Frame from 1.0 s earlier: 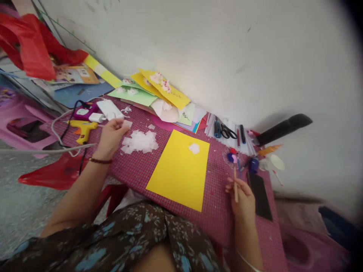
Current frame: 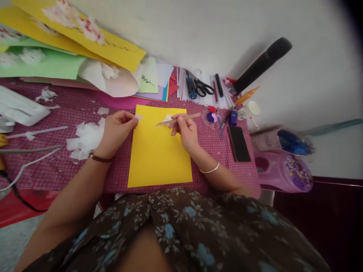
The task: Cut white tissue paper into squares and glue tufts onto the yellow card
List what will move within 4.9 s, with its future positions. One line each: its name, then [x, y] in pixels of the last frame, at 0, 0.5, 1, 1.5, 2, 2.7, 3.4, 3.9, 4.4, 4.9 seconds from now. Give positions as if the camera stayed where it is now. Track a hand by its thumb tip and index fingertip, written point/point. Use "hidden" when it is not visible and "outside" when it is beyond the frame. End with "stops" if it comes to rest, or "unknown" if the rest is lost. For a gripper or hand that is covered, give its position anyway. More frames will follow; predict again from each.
metal tweezers: [179, 119] [175, 124] [176, 122] [163, 102] [155, 100] [153, 103] [153, 103] [164, 94] [171, 117] [166, 121]
small white tissue square: [138, 118] [142, 119] [148, 122] [149, 122] [149, 123] [149, 123] [150, 123] [145, 122] [147, 124] [150, 128]
left hand: [139, 120]/[136, 121] [139, 119]/[140, 120] [143, 123]/[143, 125] [146, 124]/[146, 128] [145, 124]/[146, 128] [146, 124]/[147, 128] [145, 124]/[146, 128] [142, 122]/[143, 126] [145, 127]/[145, 133] [147, 129]/[147, 134]
right hand: [180, 114]/[172, 118] [174, 122]/[167, 123] [176, 120]/[168, 121] [156, 99]/[154, 103] [151, 98]/[152, 97] [150, 102]/[150, 102] [149, 103]/[150, 103] [156, 94]/[155, 96] [167, 117]/[164, 119] [162, 121]/[159, 124]

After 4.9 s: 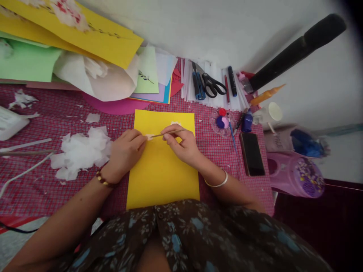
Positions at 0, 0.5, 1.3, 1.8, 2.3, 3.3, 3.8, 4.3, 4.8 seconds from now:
metal tweezers: [168, 133] [168, 133] [164, 134] [172, 128] [167, 128] [168, 127] [166, 127] [171, 122] [174, 123]
left hand: [145, 139]/[145, 144] [146, 139]/[148, 142] [147, 138]/[148, 140] [146, 137]/[147, 140] [146, 136]/[148, 138] [146, 135]/[149, 138] [145, 135]/[148, 132] [143, 134]/[148, 135] [140, 142]/[148, 140]
right hand: [163, 134]/[159, 137] [163, 135]/[158, 137] [155, 136]/[151, 138] [168, 129]/[165, 130] [163, 128]/[161, 129] [164, 128]/[161, 129] [162, 127]/[160, 130] [169, 121]/[166, 122] [175, 119]/[173, 121]

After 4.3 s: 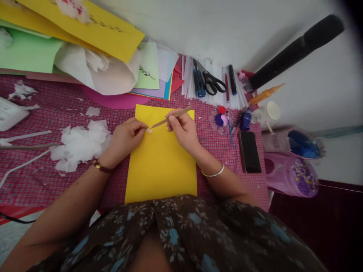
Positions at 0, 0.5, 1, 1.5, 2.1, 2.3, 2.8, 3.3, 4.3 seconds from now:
metal tweezers: [171, 117] [174, 117] [163, 116] [164, 114] [162, 113] [165, 111] [179, 102] [173, 104] [166, 111]
small white tissue square: [93, 111] [93, 111] [93, 111] [108, 109] [127, 107] [136, 113] [153, 120] [154, 129] [149, 129]
left hand: [143, 129]/[147, 130] [139, 136]/[148, 135] [78, 131]/[80, 132] unknown
right hand: [169, 115]/[166, 117] [175, 113]/[172, 116] [158, 112]/[160, 115] [159, 107]/[162, 112] [157, 107]/[159, 112] [161, 104]/[161, 110] [177, 93]/[174, 100] [169, 99]/[167, 104] [162, 105]/[162, 110]

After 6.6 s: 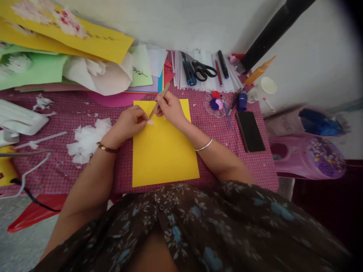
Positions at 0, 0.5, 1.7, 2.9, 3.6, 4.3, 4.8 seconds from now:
metal tweezers: [159, 100] [161, 102] [166, 98] [163, 102] stops
left hand: [146, 121]/[146, 123] [141, 116]/[145, 117] [152, 124]/[151, 126] [148, 123]/[149, 125] stops

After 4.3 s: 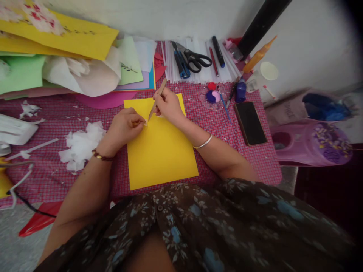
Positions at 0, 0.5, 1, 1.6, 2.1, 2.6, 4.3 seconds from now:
metal tweezers: [157, 100] [156, 100] [155, 100] [157, 98] [153, 101] [147, 102] [163, 113]
small white tissue square: [145, 124] [145, 124] [142, 121] [138, 120] [136, 121] stops
left hand: [142, 122]/[144, 124] [141, 122]/[144, 124] [139, 121]/[142, 122] [134, 121]/[136, 123] [133, 119]/[137, 121] [115, 114]/[118, 114] [124, 136]/[121, 133]
right hand: [152, 91]/[153, 97] [152, 93]/[152, 97] [151, 92]/[152, 96] [151, 89]/[152, 96] [148, 95]/[150, 99] [142, 95]/[146, 100] [158, 103]/[160, 109]

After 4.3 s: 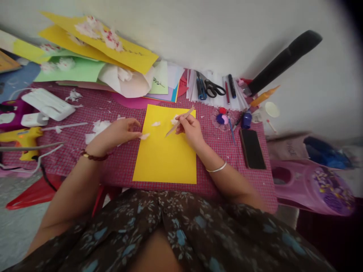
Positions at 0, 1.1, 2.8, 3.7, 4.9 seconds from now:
metal tweezers: [180, 122] [179, 122] [176, 117] stops
small white tissue square: hidden [134, 128] [161, 122] [156, 121] [156, 121]
left hand: [142, 133]/[139, 130] [137, 129]/[130, 133] [158, 117]/[159, 114] [143, 116]/[144, 119] [138, 127]/[135, 127]

